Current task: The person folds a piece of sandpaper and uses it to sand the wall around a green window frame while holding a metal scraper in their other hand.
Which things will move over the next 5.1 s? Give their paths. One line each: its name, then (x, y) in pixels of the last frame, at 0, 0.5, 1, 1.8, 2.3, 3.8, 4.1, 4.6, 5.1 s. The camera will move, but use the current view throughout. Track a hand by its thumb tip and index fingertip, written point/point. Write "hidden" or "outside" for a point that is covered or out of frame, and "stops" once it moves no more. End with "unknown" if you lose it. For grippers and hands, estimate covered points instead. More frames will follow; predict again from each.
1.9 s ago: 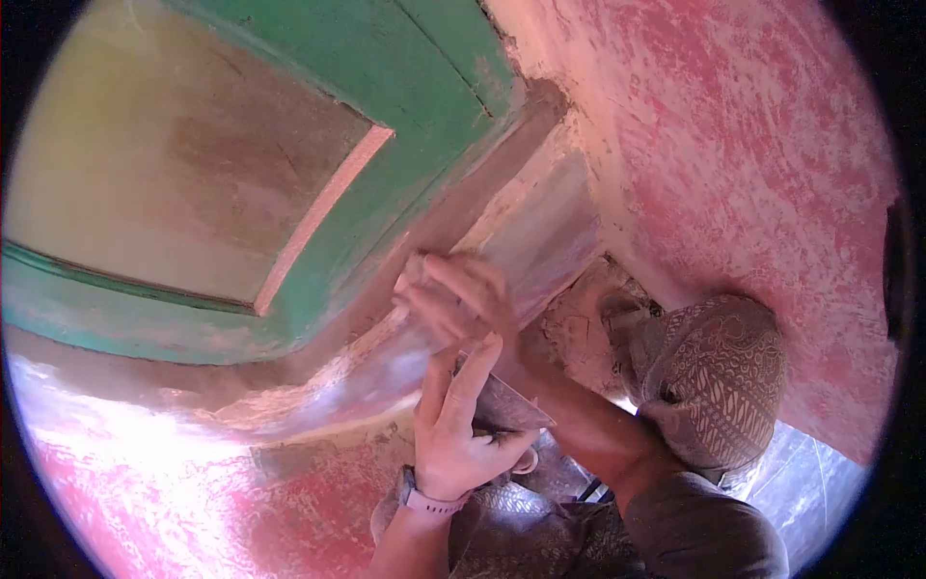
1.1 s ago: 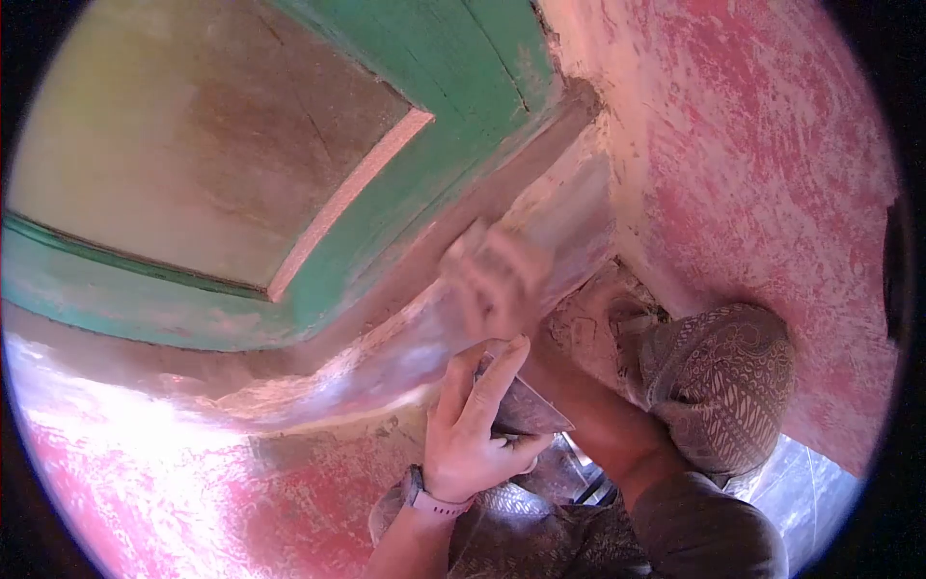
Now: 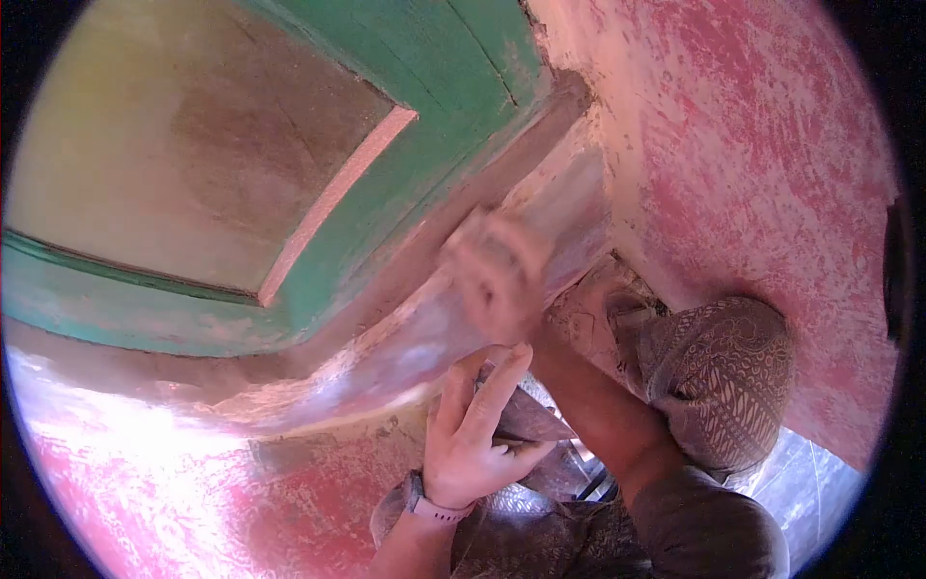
folded sandpaper: (469, 236) (473, 220) (539, 162) (409, 300) (413, 282) (438, 253) (430, 262) (461, 243) (436, 255)
metal scraper: (530, 417) (524, 424) (525, 421) (533, 430) (532, 454) (527, 477) (510, 491) (504, 497) (519, 492)
left hand: (546, 419)/(521, 350) (544, 423)/(515, 356) (540, 420)/(512, 354) (548, 441)/(532, 362) (539, 471)/(526, 398) (539, 492)/(498, 430) (527, 487)/(468, 445) (524, 492)/(461, 457) (548, 506)/(474, 458)
right hand: (460, 258)/(462, 237) (465, 249)/(462, 224) (520, 192)/(534, 158) (411, 319)/(402, 311) (418, 305)/(403, 287) (430, 276)/(421, 244) (423, 278)/(417, 245) (452, 258)/(447, 223) (436, 278)/(420, 247)

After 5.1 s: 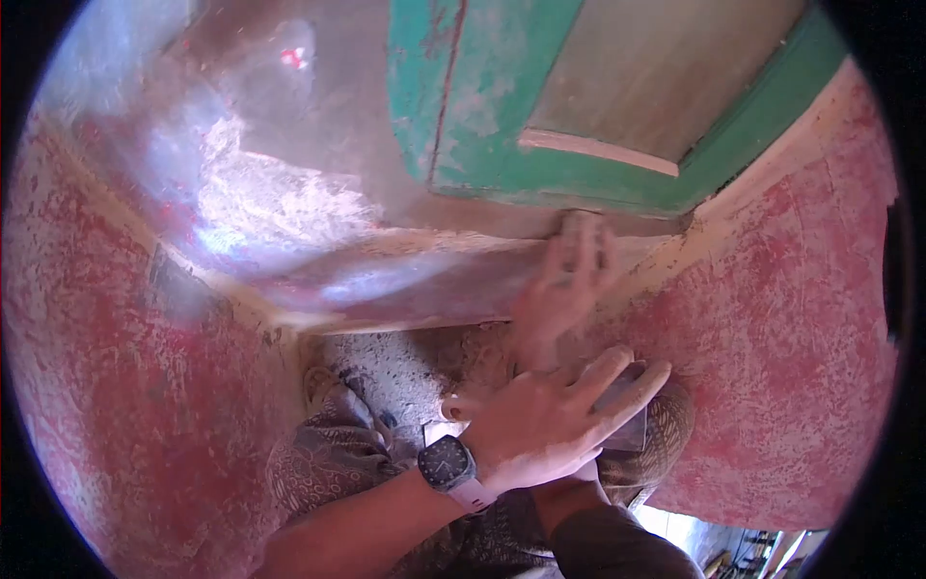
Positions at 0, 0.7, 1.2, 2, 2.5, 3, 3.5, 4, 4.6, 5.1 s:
folded sandpaper: (582, 233) (580, 234) (587, 240) (524, 242) (507, 240) (503, 237) (435, 233) (455, 229) (505, 227) (445, 222)
metal scraper: (625, 417) (629, 421) (624, 418) (617, 426) (607, 436) (611, 464) (600, 454) (606, 448) stops
left hand: (596, 451)/(664, 363) (594, 448)/(673, 372) (587, 449)/(669, 369) (579, 452)/(667, 372) (569, 461)/(661, 381) (572, 481)/(672, 411) (554, 471)/(657, 411) (566, 461)/(665, 403) stops
right hand: (558, 245)/(576, 219) (554, 245)/(578, 221) (558, 245)/(580, 222) (489, 258)/(525, 225) (481, 269)/(525, 226) (486, 269)/(502, 229) (451, 278)/(437, 239) (449, 273)/(440, 232) (493, 269)/(501, 224) (438, 278)/(433, 226)

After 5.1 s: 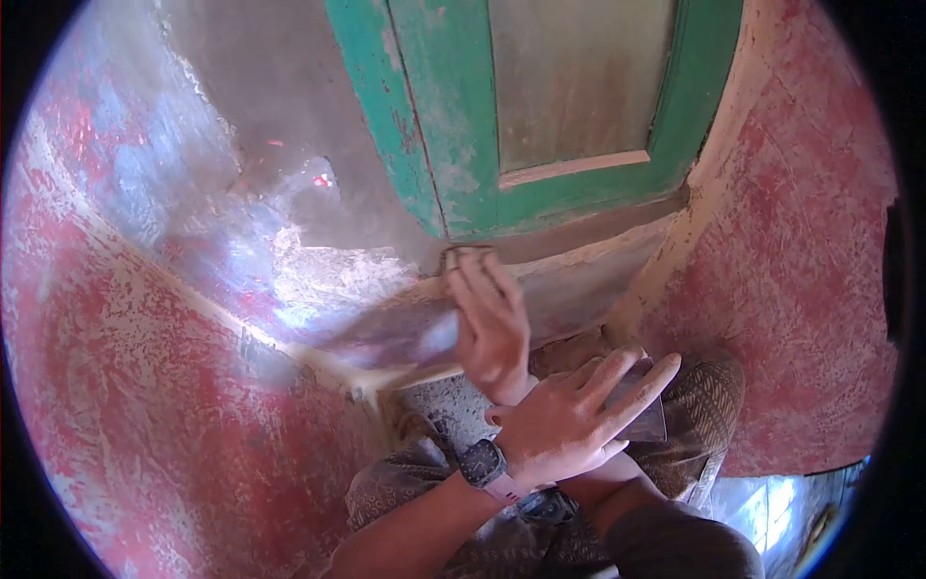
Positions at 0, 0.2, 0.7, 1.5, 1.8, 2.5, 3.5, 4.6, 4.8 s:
folded sandpaper: (464, 263) (529, 248) (533, 251) (558, 243) (542, 253) (483, 261) (497, 262) (554, 252) (541, 259)
right hand: (473, 308)/(455, 268) (526, 287)/(517, 251) (526, 287)/(523, 247) (545, 280)/(550, 246) (538, 288)/(537, 251) (491, 301)/(478, 265) (500, 305)/(490, 269) (533, 285)/(532, 258) (535, 292)/(534, 266)

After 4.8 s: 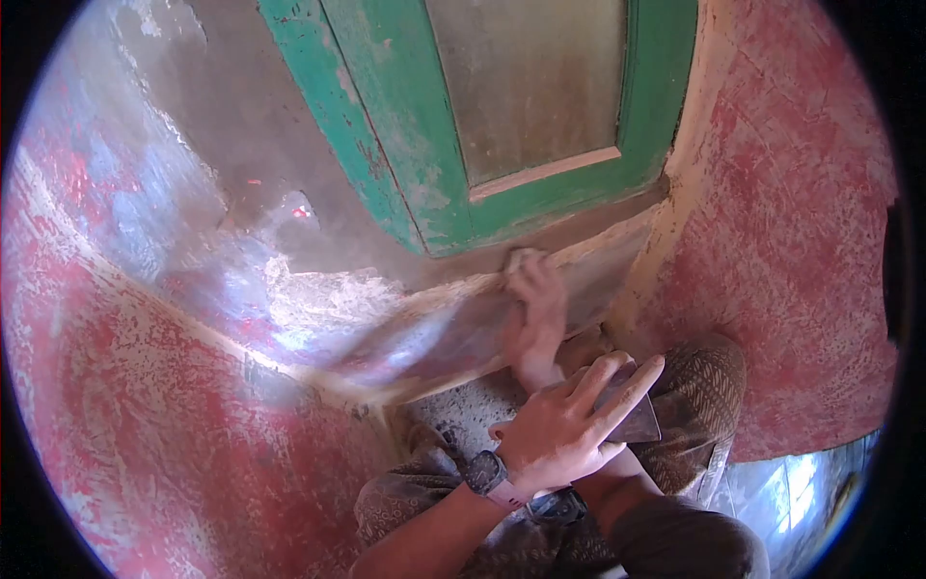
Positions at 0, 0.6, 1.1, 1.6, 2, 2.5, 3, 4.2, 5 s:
folded sandpaper: (522, 265) (487, 282) (454, 283) (514, 200) (198, 100) (177, 85) (228, 132) (204, 114) (240, 172)
metal scraper: (632, 413) (627, 411) (612, 414) (498, 397) (520, 384) (549, 401) (522, 396) (277, 295) (262, 291)
left hand: (613, 444)/(659, 358) (614, 443)/(655, 357) (599, 444)/(634, 356) (531, 405)/(468, 321) (531, 410)/(517, 335) (534, 431)/(551, 361) (513, 423)/(517, 374) (314, 298)/(210, 261) (299, 297)/(200, 257)
right hand: (520, 297)/(516, 273) (496, 311)/(486, 281) (459, 308)/(449, 278) (498, 223)/(518, 193) (250, 153)/(182, 129) (213, 158)/(152, 106) (253, 191)/(208, 147) (240, 159)/(192, 117) (273, 206)/(229, 176)

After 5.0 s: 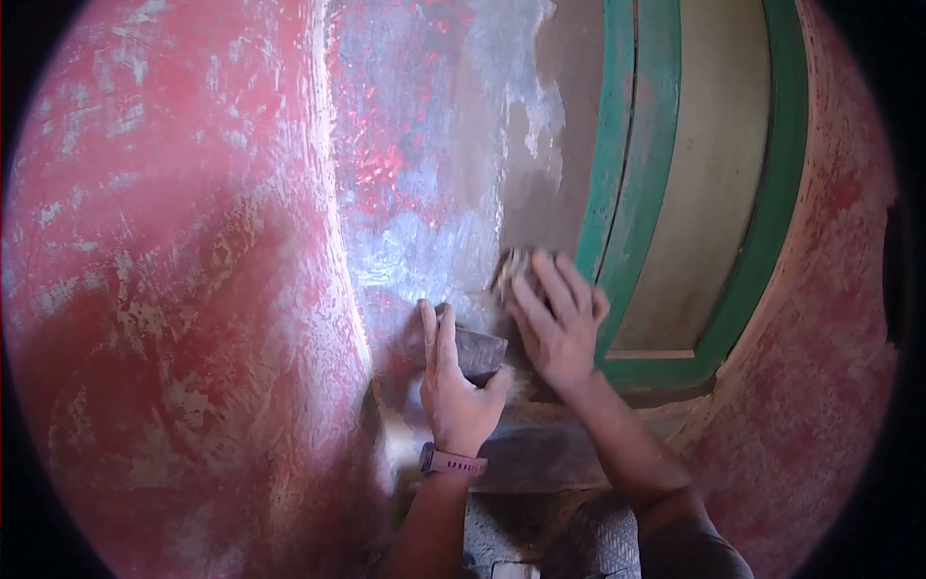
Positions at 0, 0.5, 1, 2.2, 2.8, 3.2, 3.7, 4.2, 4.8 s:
folded sandpaper: (517, 275) (521, 257) (539, 226) (517, 315) (547, 225) (516, 250) (541, 199) (555, 207) (506, 339)
metal scraper: (477, 352) (475, 355) (474, 354) (469, 354) (466, 353) (465, 352) (467, 354) (464, 354) (453, 354)
right hand: (518, 306)/(519, 276) (521, 292)/(524, 259) (533, 269)/(541, 231) (521, 344)/(518, 320) (540, 270)/(547, 235) (523, 287)/(520, 254) (542, 238)/(548, 198) (551, 253)/(559, 215) (525, 362)/(512, 338)

